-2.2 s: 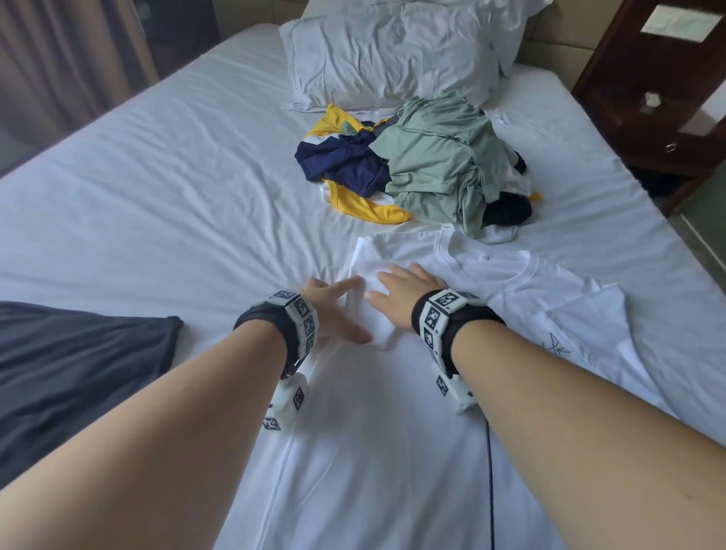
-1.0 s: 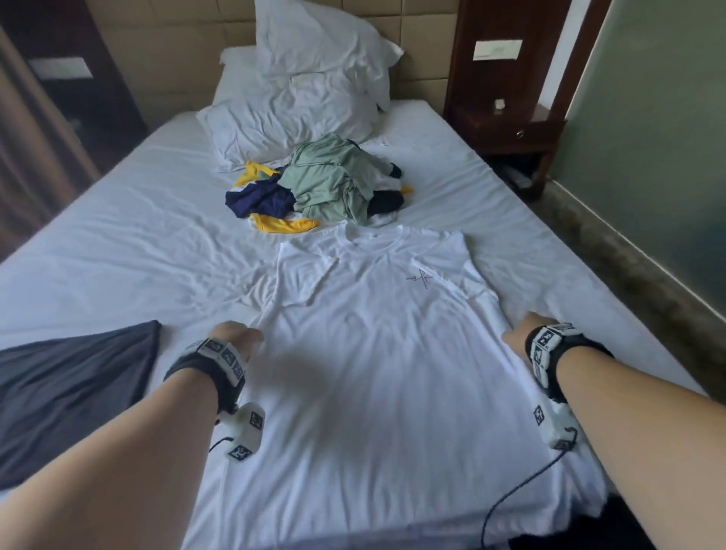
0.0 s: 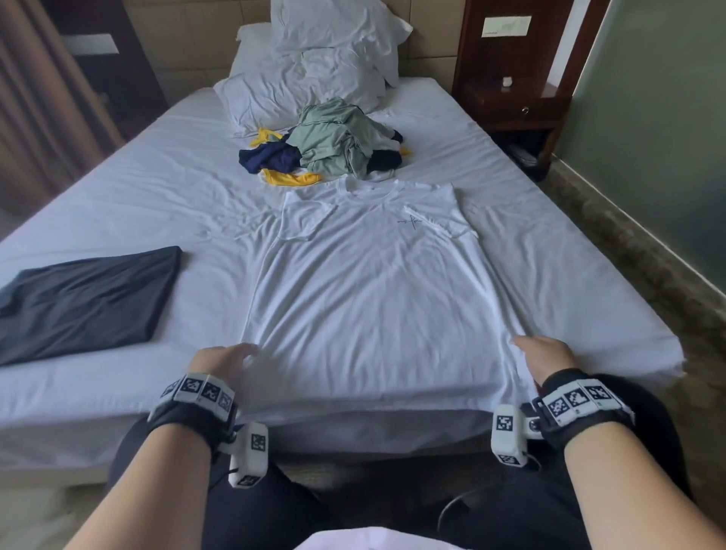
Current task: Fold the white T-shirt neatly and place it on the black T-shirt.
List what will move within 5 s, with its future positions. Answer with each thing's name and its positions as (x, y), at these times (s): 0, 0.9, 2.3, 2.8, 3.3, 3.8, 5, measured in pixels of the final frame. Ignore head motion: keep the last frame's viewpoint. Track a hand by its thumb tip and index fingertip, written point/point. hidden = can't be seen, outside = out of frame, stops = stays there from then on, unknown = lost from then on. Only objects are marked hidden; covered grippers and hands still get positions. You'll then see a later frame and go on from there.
white T-shirt: (380, 278) (384, 285) (387, 278) (371, 272) (367, 255) (369, 258) (365, 242)
left hand: (255, 351)/(250, 363) (233, 324)/(235, 313) (230, 219)/(226, 224) (228, 210)/(233, 217) (251, 197)/(255, 195) (271, 197)/(266, 203) (253, 275)/(243, 301)
right hand: (513, 339)/(517, 353) (567, 307)/(581, 304) (553, 211)/(549, 213) (524, 208)/(513, 212) (476, 188)/(472, 192) (457, 179)/(458, 179) (481, 270)/(487, 279)

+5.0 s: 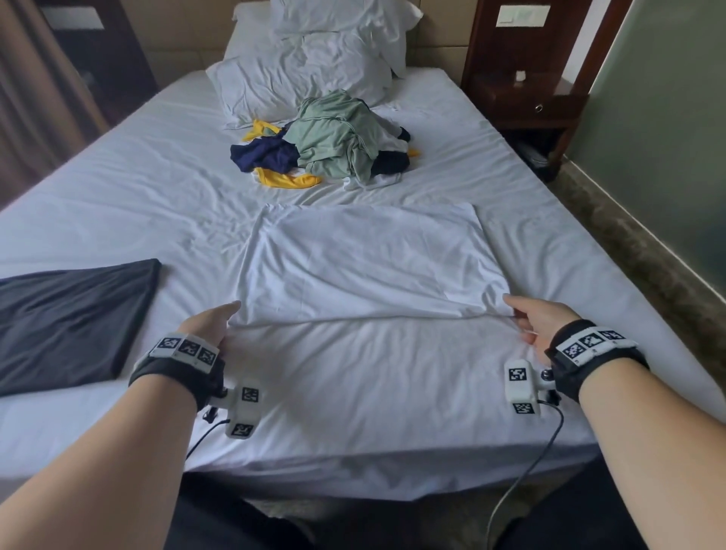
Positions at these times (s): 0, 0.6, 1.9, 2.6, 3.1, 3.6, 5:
white T-shirt: (369, 261) (371, 261) (376, 264) (373, 265) (383, 201) (387, 312) (405, 329)
left hand: (240, 299)/(228, 325) (240, 308)/(232, 310) (282, 295)/(266, 277) (257, 304)/(282, 288) (168, 120)/(181, 118) (258, 190)/(250, 188) (401, 279)/(396, 290)
right hand: (500, 301)/(506, 311) (497, 298)/(505, 305) (496, 298)/(499, 273) (500, 300)/(485, 299) (586, 145)/(584, 154) (528, 203)/(540, 194) (503, 347)/(527, 358)

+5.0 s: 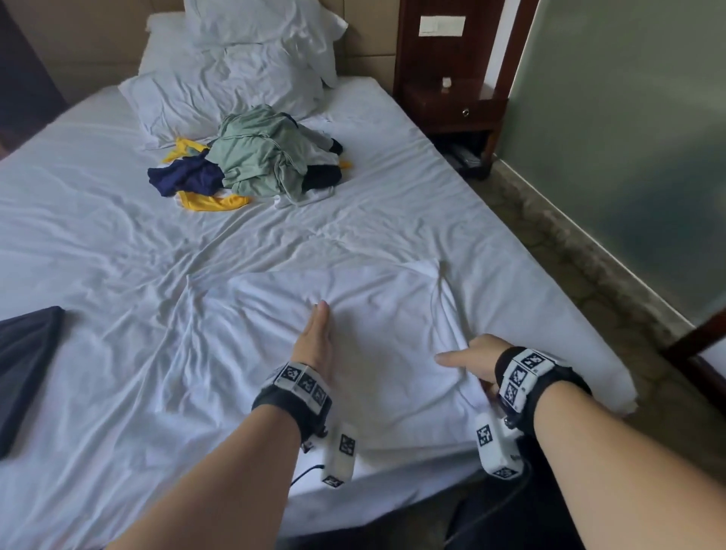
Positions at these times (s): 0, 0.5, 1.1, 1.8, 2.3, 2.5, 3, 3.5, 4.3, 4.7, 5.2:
white T-shirt: (340, 352) (341, 351) (236, 362) (254, 346) (234, 381) (191, 393) (98, 510) (126, 459) (318, 362) (322, 380) (222, 314)
left hand: (330, 301)/(331, 310) (312, 271)/(322, 308) (180, 382)/(168, 384) (196, 391)/(173, 383) (214, 311)/(217, 309) (154, 296)/(205, 277) outside/(103, 310) outside (165, 309)/(150, 315) (232, 416)/(220, 433) (50, 297)/(64, 298)
right hand: (436, 357)/(461, 364) (421, 327)/(422, 325) (200, 378)/(212, 347) (217, 408)/(231, 349) (195, 322)/(187, 256) (204, 330)/(189, 288) (48, 461)/(58, 371) (286, 382)/(311, 383) (407, 292)/(424, 285) (399, 376)/(424, 373) (311, 252)/(318, 263)

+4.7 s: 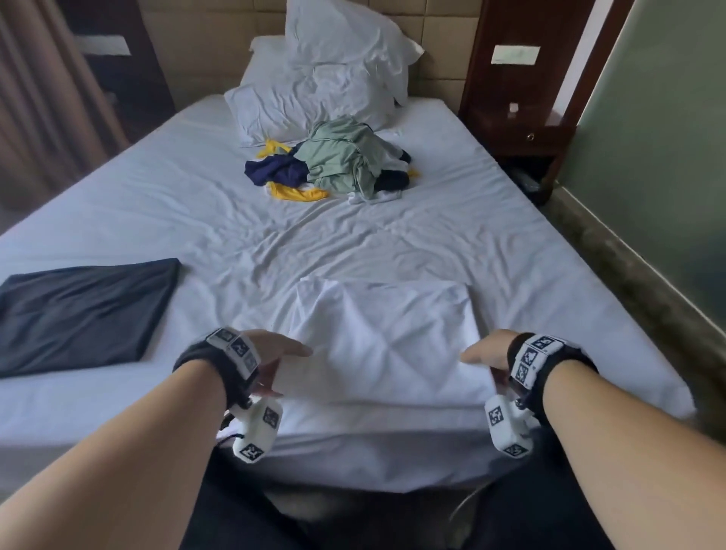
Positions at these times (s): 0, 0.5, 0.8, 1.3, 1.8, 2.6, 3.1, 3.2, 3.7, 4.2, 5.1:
white T-shirt: (386, 346) (327, 267) (218, 251) (56, 201) (90, 315) (103, 322) (130, 332) (135, 334) (132, 342) (128, 343) (137, 341)
left hand: (312, 359)/(298, 373) (209, 233)/(208, 240) (68, 208)/(91, 220) outside outside (15, 321)/outside (34, 300)/(5, 293) (52, 295)/(25, 285) (3, 283)/(10, 280) (29, 267)/(7, 248) (60, 329)/(37, 301)
right hand: (455, 354)/(477, 358) (402, 225)/(409, 232) (289, 202)/(290, 201) (155, 209)/(151, 208) (138, 315)/(140, 312) (141, 332)/(153, 331) (126, 333)/(134, 278) (126, 335)/(137, 282) (125, 336)/(140, 285) (123, 335)/(140, 284) (118, 345)/(143, 286)

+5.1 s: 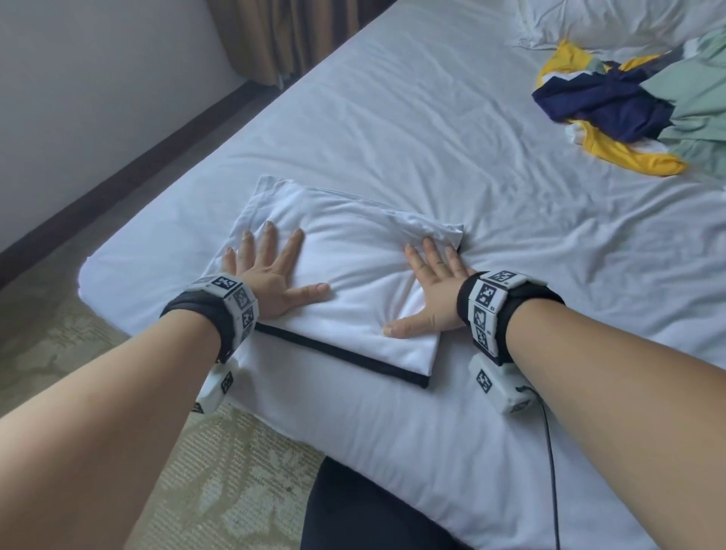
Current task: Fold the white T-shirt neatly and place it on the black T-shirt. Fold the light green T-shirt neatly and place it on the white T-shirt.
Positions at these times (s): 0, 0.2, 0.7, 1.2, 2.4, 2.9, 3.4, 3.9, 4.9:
white T-shirt: (340, 272) (338, 266) (424, 303) stops
light green T-shirt: (694, 102) (694, 102) (694, 102) (694, 102) (694, 102) (713, 141) (677, 267) outside hidden
left hand: (333, 289)/(303, 231) (331, 299)/(299, 231) (527, 267)/(466, 168) (641, 310)/(644, 218) (630, 305)/(624, 238) (621, 302)/(622, 235) (652, 319)/(666, 240) unknown
right hand: (386, 334)/(410, 248) (384, 339)/(406, 249) (593, 330)/(626, 265) (675, 400)/(673, 326) outside/(725, 165) (701, 255)/(708, 249) outside unknown

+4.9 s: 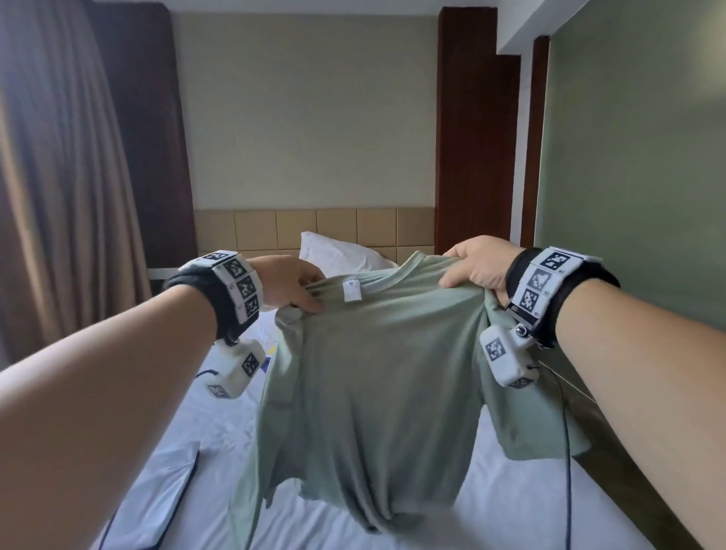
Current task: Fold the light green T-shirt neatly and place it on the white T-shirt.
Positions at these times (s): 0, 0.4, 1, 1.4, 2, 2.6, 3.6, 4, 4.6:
light green T-shirt: (386, 391) (412, 377) (412, 371) (408, 356) (423, 281) (396, 391) (376, 436) (376, 457) (378, 451)
left hand: (328, 317)/(324, 303) (321, 289)/(321, 292) (309, 298)/(303, 300) (308, 255)/(306, 257) (320, 159)/(280, 147) (319, 256)/(315, 241) (322, 361)/(314, 352) (293, 466)/(291, 469) (285, 489)/(272, 500)
right hand: (441, 290)/(437, 276) (485, 245)/(485, 253) (499, 257)/(508, 271) (494, 251)/(486, 249) (492, 173)/(501, 131) (455, 262)/(466, 231) (408, 378)/(414, 359) (459, 477)/(482, 480) (496, 491)/(499, 495)

